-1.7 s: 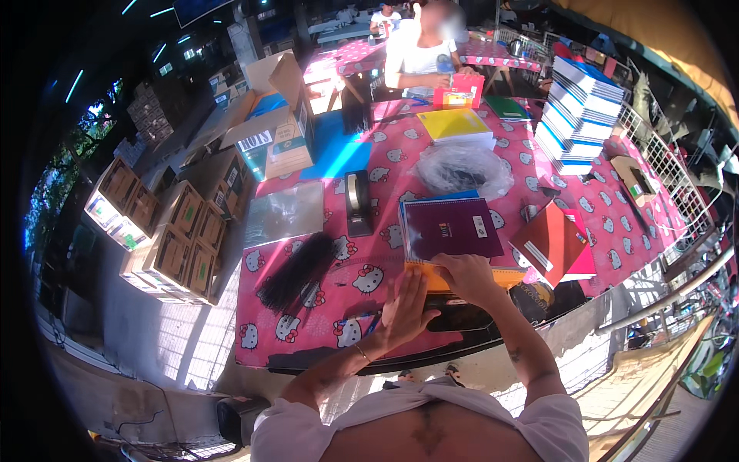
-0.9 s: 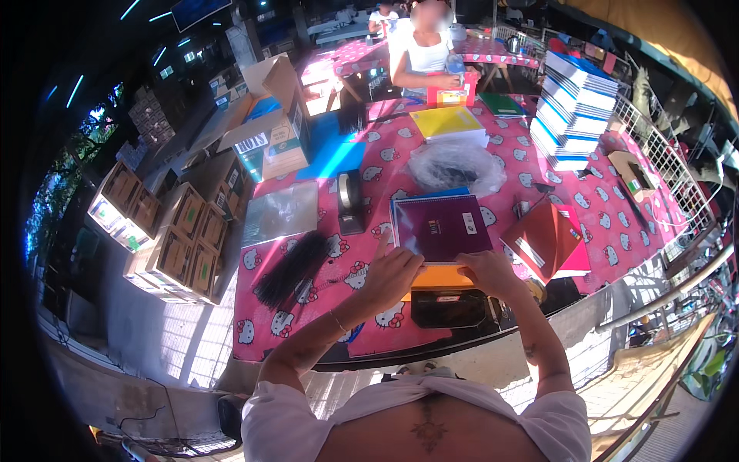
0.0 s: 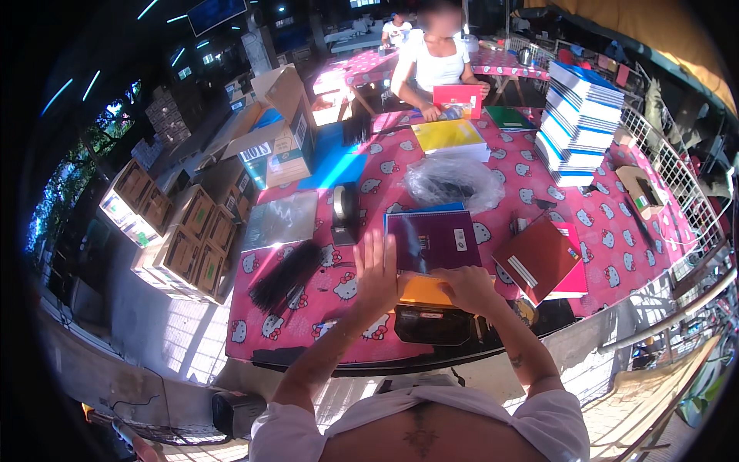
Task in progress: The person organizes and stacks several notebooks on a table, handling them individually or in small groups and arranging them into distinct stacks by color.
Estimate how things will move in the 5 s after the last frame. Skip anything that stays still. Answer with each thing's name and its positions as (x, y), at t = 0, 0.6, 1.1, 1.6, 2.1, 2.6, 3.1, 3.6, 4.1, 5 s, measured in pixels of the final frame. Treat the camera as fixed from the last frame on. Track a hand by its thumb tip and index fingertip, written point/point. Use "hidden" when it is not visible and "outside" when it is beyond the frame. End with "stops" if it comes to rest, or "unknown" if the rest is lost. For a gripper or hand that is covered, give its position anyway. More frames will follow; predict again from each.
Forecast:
left hand: (414, 279)/(389, 246) (434, 263)/(410, 227) (439, 315)/(427, 280) (436, 291)/(432, 282) (447, 318)/(433, 278) (458, 317)/(451, 278) (471, 317)/(467, 275) (484, 312)/(480, 268) (472, 314)/(460, 287) (489, 313)/(481, 270)
right hand: (440, 284)/(434, 273) (441, 287)/(438, 276) (450, 288)/(448, 254) (467, 299)/(460, 286) (464, 299)/(459, 284) (463, 300)/(458, 284) (462, 300)/(458, 284) (460, 303)/(458, 289) (477, 301)/(486, 297) (492, 289)/(495, 281)

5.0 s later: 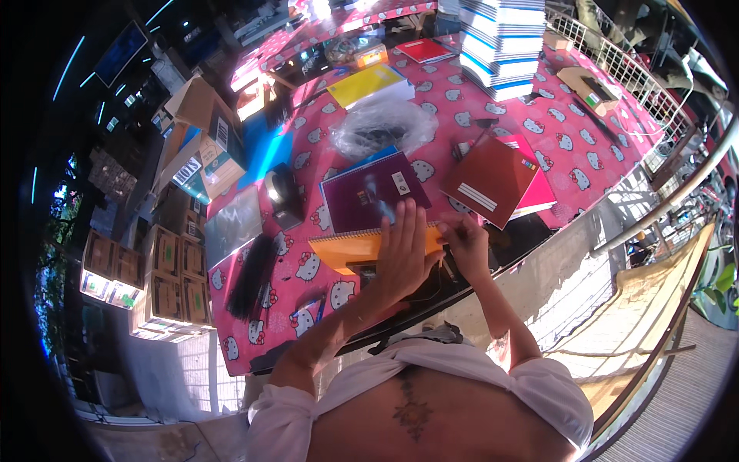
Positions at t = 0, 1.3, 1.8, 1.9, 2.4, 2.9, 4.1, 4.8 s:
orange spiral notebook: (373, 248) (403, 257) (403, 269) (405, 268) (404, 267) (394, 270) (507, 177) (498, 181)
purple notebook: (374, 192) (374, 192) (374, 192) (374, 192) (374, 192) (374, 192) (375, 189) (386, 203)
black slotted notebook stand: (398, 282) (380, 296) (386, 290) stops
blue-handled cutting pliers: (314, 307) (307, 305) (327, 296) (325, 289) (311, 274) hidden hidden (299, 300)
red-brown notebook: (491, 179) (491, 179) (491, 179) (491, 179) (491, 179) (492, 175) (461, 167) (461, 167)
left hand: (446, 251)/(422, 209) (303, 304)/(312, 299) (306, 281)/(326, 278) (306, 277)/(325, 275) (312, 280)/(310, 267) (328, 269)/(321, 247) (400, 221)/(402, 204) (333, 207)/(323, 171)
right hand: (442, 224)/(444, 215) (361, 301)/(352, 287) (334, 257)/(338, 250) (333, 258)/(337, 251) (331, 259)/(339, 254) (483, 201)/(492, 184) (484, 206)/(488, 182) (427, 230)/(422, 212)

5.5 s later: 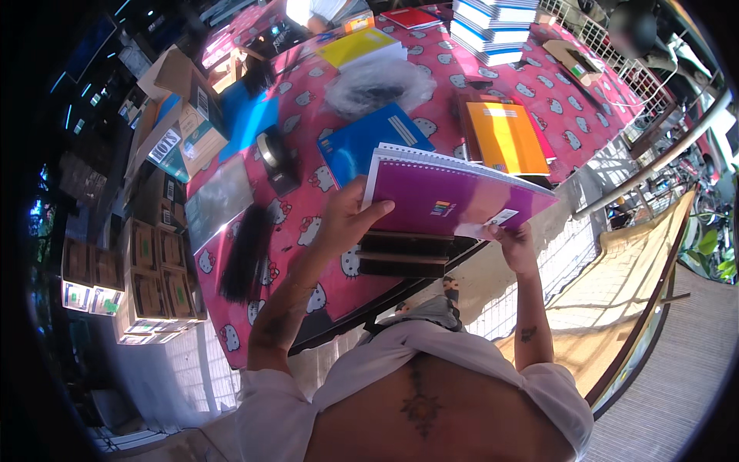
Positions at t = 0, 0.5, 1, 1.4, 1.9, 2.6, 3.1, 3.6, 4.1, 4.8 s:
purple notebook: (454, 196) (388, 220) (402, 208) (402, 206) (406, 204) (406, 206) (408, 202) stops
black spiral binding coil: hidden hidden hidden hidden (306, 213) (293, 241) (296, 228) (300, 228) (290, 234) (292, 232)
left hand: (387, 206)/(389, 187) (362, 234)/(351, 217) (266, 248)/(257, 242) (260, 234)/(253, 232) (309, 221)/(308, 206) (327, 226)/(321, 213) (324, 220)/(318, 210) (333, 215)/(325, 210) (336, 212)/(332, 199) (337, 215)/(332, 205)
right hand: (490, 229)/(490, 218) (425, 236)/(431, 214) (456, 202)/(462, 177) (354, 210)/(348, 196) (355, 207)/(349, 199) (349, 212)/(345, 205) (350, 211)/(341, 204) (346, 212)/(341, 206) (347, 209)/(343, 203) (348, 212)/(347, 205)

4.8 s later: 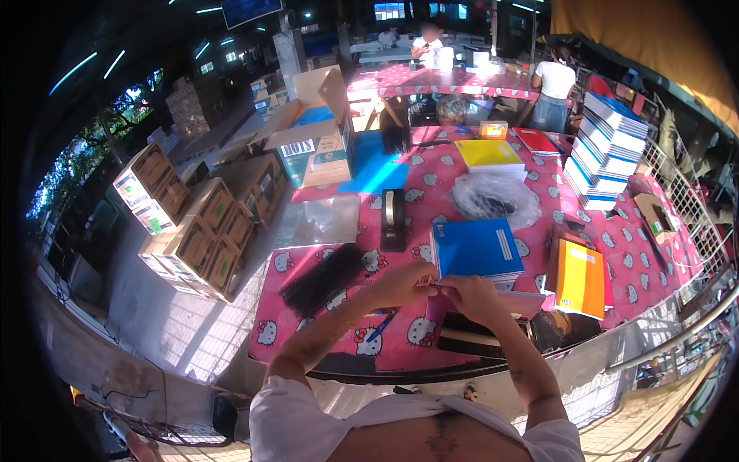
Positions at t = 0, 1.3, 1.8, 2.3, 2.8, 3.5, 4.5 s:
black spiral binding coil: (390, 283) (394, 281) (393, 280) (397, 276) (406, 273) (418, 274) (439, 275)
left hand: (434, 288)/(434, 279) (429, 286)/(427, 278) (428, 287)/(427, 280) (443, 291)/(439, 279) (460, 295)/(444, 259) (460, 295)/(455, 280) (484, 299)/(472, 259)
right hand: (444, 290)/(445, 285) (438, 287)/(441, 283) (441, 289)/(442, 283) (465, 293)/(464, 285) (464, 288)/(464, 281) (489, 296)/(487, 286) (486, 297)/(487, 289)

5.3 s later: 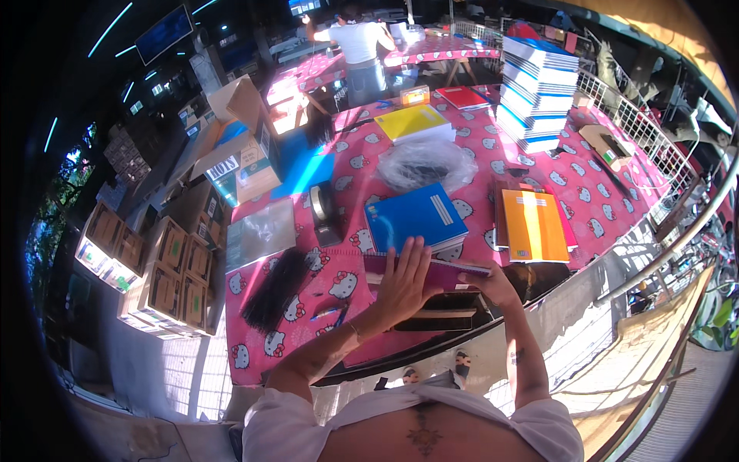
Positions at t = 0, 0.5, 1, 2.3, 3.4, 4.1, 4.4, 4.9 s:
purple notebook: (430, 271) (431, 274) (426, 274) (449, 293) (436, 276) (557, 195) (537, 173) (523, 225)
black slotted notebook stand: (439, 312) (439, 312) (439, 312) (427, 322) (428, 288) stops
blue-handled cutting pliers: (336, 313) (336, 313) (336, 313) (324, 302) (340, 308) (353, 308) stops
black spiral binding coil: (387, 256) (401, 262) (419, 264) (453, 288) (436, 266) (564, 169) (502, 150) (491, 228)
left hand: (438, 292)/(427, 260) (440, 282)/(425, 245) (452, 274)/(440, 234) (337, 315)/(328, 303) (347, 315)/(344, 299) (543, 196)/(543, 171) (519, 178)/(509, 174) (501, 213)/(489, 217)
right hand: (461, 280)/(455, 263) (454, 278)/(449, 263) (453, 281)/(447, 263) (420, 325)/(415, 308) (433, 267)/(435, 252) (562, 181)/(563, 177) (584, 138)/(586, 125) (545, 205)/(539, 216)

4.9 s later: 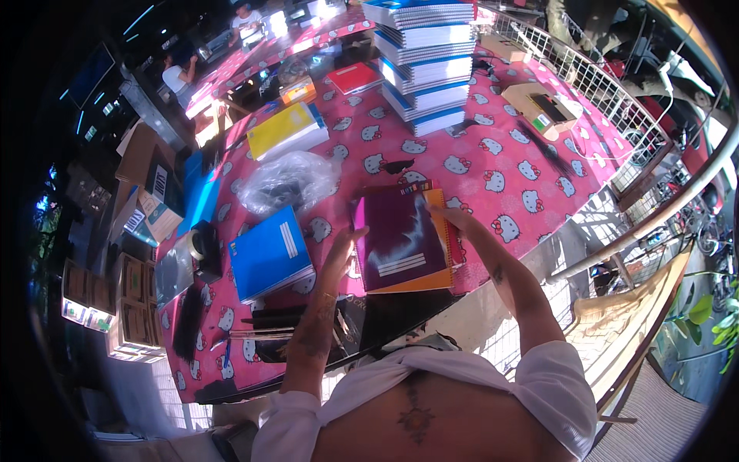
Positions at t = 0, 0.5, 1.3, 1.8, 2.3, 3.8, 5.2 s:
orange spiral notebook: (430, 278) (506, 289) hidden hidden hidden hidden hidden
purple notebook: (401, 236) (445, 273) (457, 273) (461, 273) (457, 270) (457, 271) (428, 217)
pink-topped stack of notebooks: (455, 243) (459, 222) (472, 241) (475, 242) (473, 241) (472, 242) (431, 229)
black spiral binding coil: (358, 245) (385, 223) hidden hidden hidden hidden (390, 233)
left hand: (366, 227)/(360, 230) (399, 255)/(404, 224) (430, 253)/(435, 199) (433, 249)/(441, 217) (431, 247)/(436, 220) (424, 220)/(425, 164) (394, 216)/(377, 213)
right hand: (428, 209)/(430, 217) (477, 298)/(490, 261) (481, 281)/(525, 253) (483, 280)/(523, 258) (481, 280)/(521, 257) (478, 284)/(517, 259) (431, 196)/(439, 186)

